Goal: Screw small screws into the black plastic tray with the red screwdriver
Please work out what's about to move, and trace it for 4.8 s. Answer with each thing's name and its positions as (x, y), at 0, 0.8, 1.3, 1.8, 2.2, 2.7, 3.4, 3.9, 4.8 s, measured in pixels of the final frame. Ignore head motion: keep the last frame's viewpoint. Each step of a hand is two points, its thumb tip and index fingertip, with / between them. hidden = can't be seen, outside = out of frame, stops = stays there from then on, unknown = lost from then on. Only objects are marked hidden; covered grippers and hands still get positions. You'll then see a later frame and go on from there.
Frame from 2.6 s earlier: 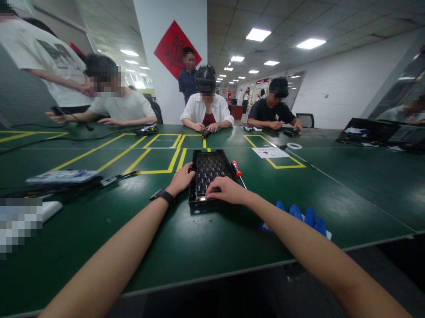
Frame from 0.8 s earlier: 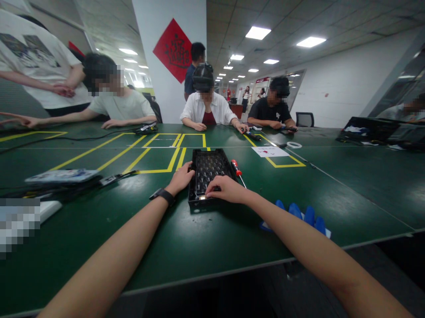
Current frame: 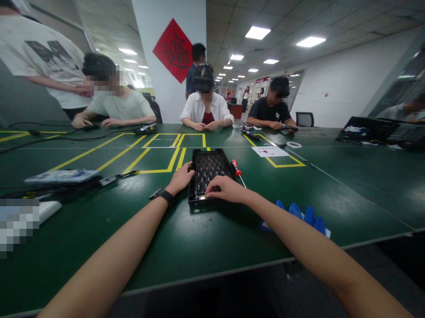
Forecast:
red and black screwdriver: (238, 172) (237, 166) (234, 164) (231, 160) (230, 163) (228, 164) (228, 165) stops
right hand: (207, 196)/(206, 196) (236, 175)/(236, 170) unknown

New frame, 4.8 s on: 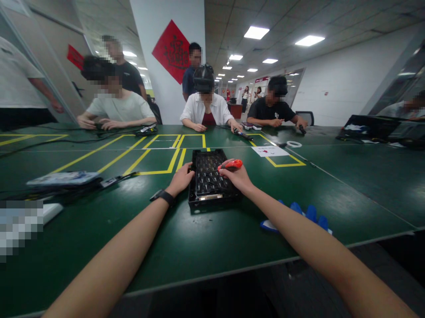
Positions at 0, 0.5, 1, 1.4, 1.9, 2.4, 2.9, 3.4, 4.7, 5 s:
left hand: (192, 172)/(193, 163) (193, 172)/(194, 163) (202, 173)/(202, 172) stops
right hand: (221, 170)/(223, 167) (224, 165)/(225, 163) (227, 161)/(227, 162) (229, 161)/(228, 161) (231, 160)/(230, 163) (231, 160)/(231, 163) (231, 160)/(230, 162) (231, 160)/(230, 163) (226, 163)/(226, 161) (227, 162)/(227, 161)

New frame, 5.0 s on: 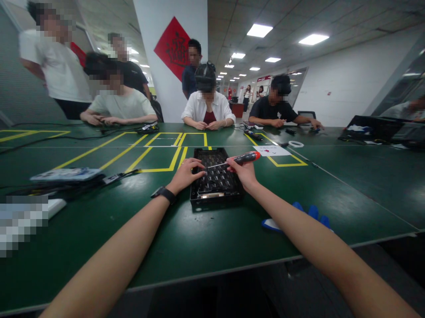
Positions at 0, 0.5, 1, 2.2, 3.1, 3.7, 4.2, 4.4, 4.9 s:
left hand: (205, 172)/(204, 169) (191, 171)/(193, 181) (193, 172)/(199, 187) (199, 174)/(200, 192) (201, 174)/(200, 194) (200, 173)/(202, 191) (202, 174)/(203, 191) (207, 178)/(207, 185) (212, 184)/(209, 185)
right hand: (229, 160)/(229, 160) (234, 154)/(231, 165) (224, 161)/(225, 173) (221, 163)/(223, 176) (223, 161)/(224, 175) (223, 161)/(223, 175) (223, 162)/(224, 175) (223, 162)/(224, 175) (223, 161)/(221, 166)

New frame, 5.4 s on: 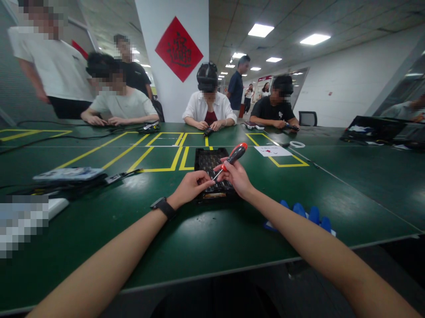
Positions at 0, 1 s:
red and black screwdriver: (228, 163) (219, 166)
right hand: (226, 162)/(223, 160) (216, 159)/(217, 162)

